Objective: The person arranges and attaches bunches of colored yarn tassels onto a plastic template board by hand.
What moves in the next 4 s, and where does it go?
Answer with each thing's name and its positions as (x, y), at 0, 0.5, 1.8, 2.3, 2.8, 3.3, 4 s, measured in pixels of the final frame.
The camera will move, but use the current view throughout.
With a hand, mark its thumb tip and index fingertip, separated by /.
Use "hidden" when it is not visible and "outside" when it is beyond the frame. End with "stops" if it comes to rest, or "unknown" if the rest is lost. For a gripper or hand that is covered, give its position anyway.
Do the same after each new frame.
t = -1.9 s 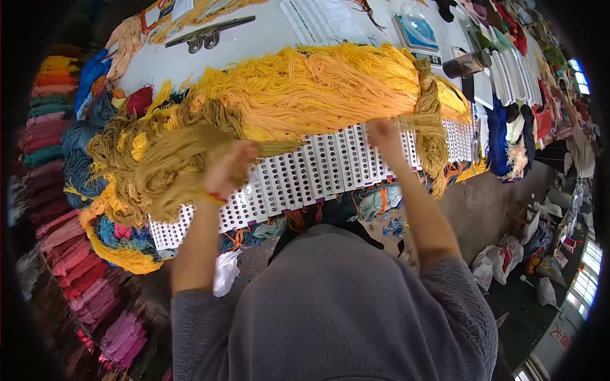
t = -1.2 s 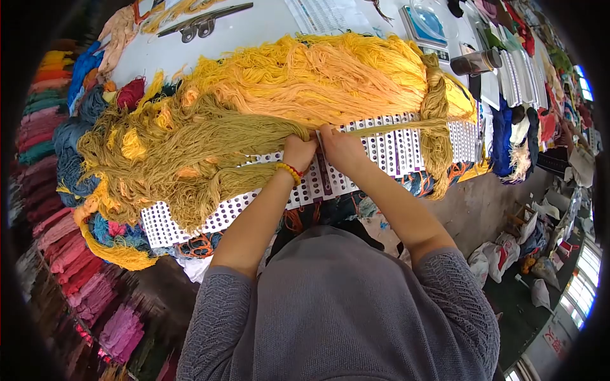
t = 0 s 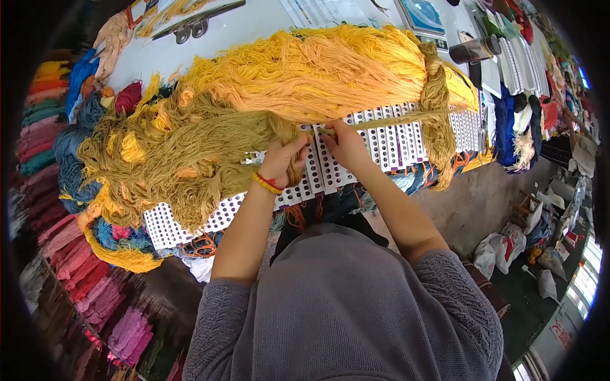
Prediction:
olive-green yarn bundle: (221, 148) (223, 149) (204, 205) (223, 214) (255, 227) (257, 240) (214, 241)
left hand: (303, 136)/(307, 142) (297, 138)/(304, 138) (283, 170)/(339, 177) (343, 209)/(327, 152) (373, 213)/(359, 162) (376, 225)/(353, 177) (326, 241)/(311, 186)
right hand: (327, 136)/(330, 128) (313, 144)/(323, 126) (333, 194)/(324, 192) (348, 209)/(344, 205) (379, 206)/(376, 204) (384, 221)/(382, 216) (337, 238)/(335, 232)

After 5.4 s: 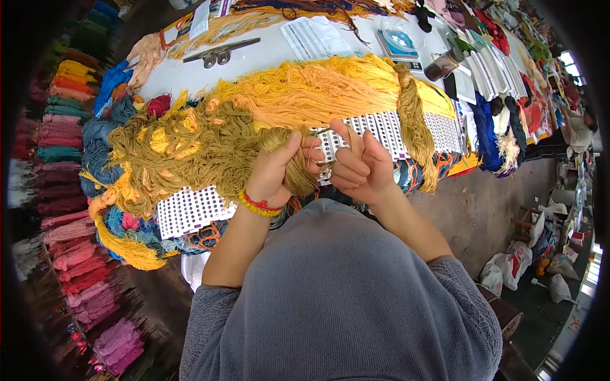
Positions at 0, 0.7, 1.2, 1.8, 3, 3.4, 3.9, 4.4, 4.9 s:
olive-green yarn bundle: (236, 149) (237, 146) (235, 145) (235, 144) (235, 140) (236, 142) (231, 143) (200, 127) (239, 142)
left hand: (296, 136)/(315, 142) (288, 128)/(319, 136) (297, 137)/(308, 126) (289, 129)/(315, 132) (298, 132)/(314, 133) (298, 137)/(305, 136) (173, 155)/(173, 160) (107, 155)/(114, 150) (319, 131)/(321, 134)
right hand: (361, 133)/(339, 132) (316, 164)/(315, 164) (320, 160)/(320, 160) (314, 148)/(312, 147) (326, 142)/(321, 144) (318, 148)/(318, 150) (417, 98)/(416, 101) (492, 95)/(487, 93) (329, 129)/(330, 129)

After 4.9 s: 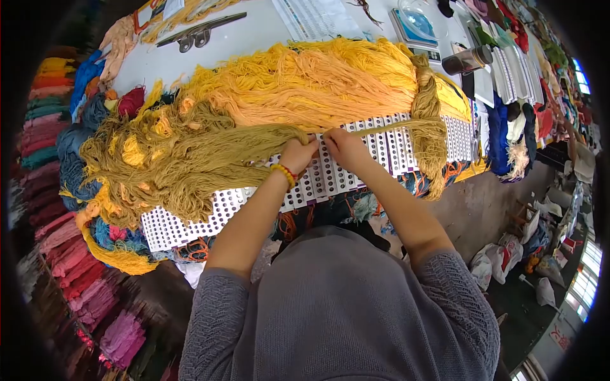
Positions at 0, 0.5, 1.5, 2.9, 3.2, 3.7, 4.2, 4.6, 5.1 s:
olive-green yarn bundle: (219, 157) (222, 154) (220, 155) (185, 162) (216, 180) (192, 204) (190, 221) (202, 235) (218, 253)
left hand: (316, 141)/(318, 142) (320, 138)/(325, 140) (311, 143)/(303, 141) (184, 133)/(205, 139) (304, 141)/(341, 145) (286, 189)/(301, 163) (277, 203)/(288, 169) (317, 226)/(314, 182) (341, 244)/(332, 200)
right hand: (329, 140)/(330, 139) (330, 143)/(332, 138) (332, 147)/(337, 136) (313, 149)/(319, 136) (330, 161)/(323, 154) (307, 204)/(303, 198) (319, 219)/(315, 215) (333, 230)/(327, 225) (360, 236)/(355, 235)

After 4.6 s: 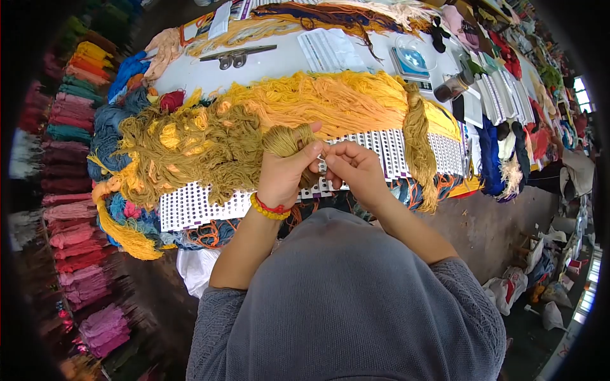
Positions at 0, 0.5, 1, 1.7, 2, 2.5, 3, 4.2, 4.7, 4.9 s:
left hand: (319, 143)/(318, 126) (334, 154)/(329, 133) (312, 147)/(326, 149) (288, 138)/(322, 139) (309, 160)/(311, 140) (307, 159)/(306, 133) (306, 157)/(304, 134) (296, 146)/(310, 143) (308, 152)/(311, 136) (304, 149)/(310, 138)
right hand: (330, 158)/(326, 158) (349, 163)/(345, 163) (355, 165)/(345, 189) (318, 166)/(316, 165) (318, 168)/(316, 168) (317, 165)/(317, 167) (319, 162)/(320, 162) (310, 164)/(309, 164) (319, 162)/(319, 164) (323, 160)/(320, 163)

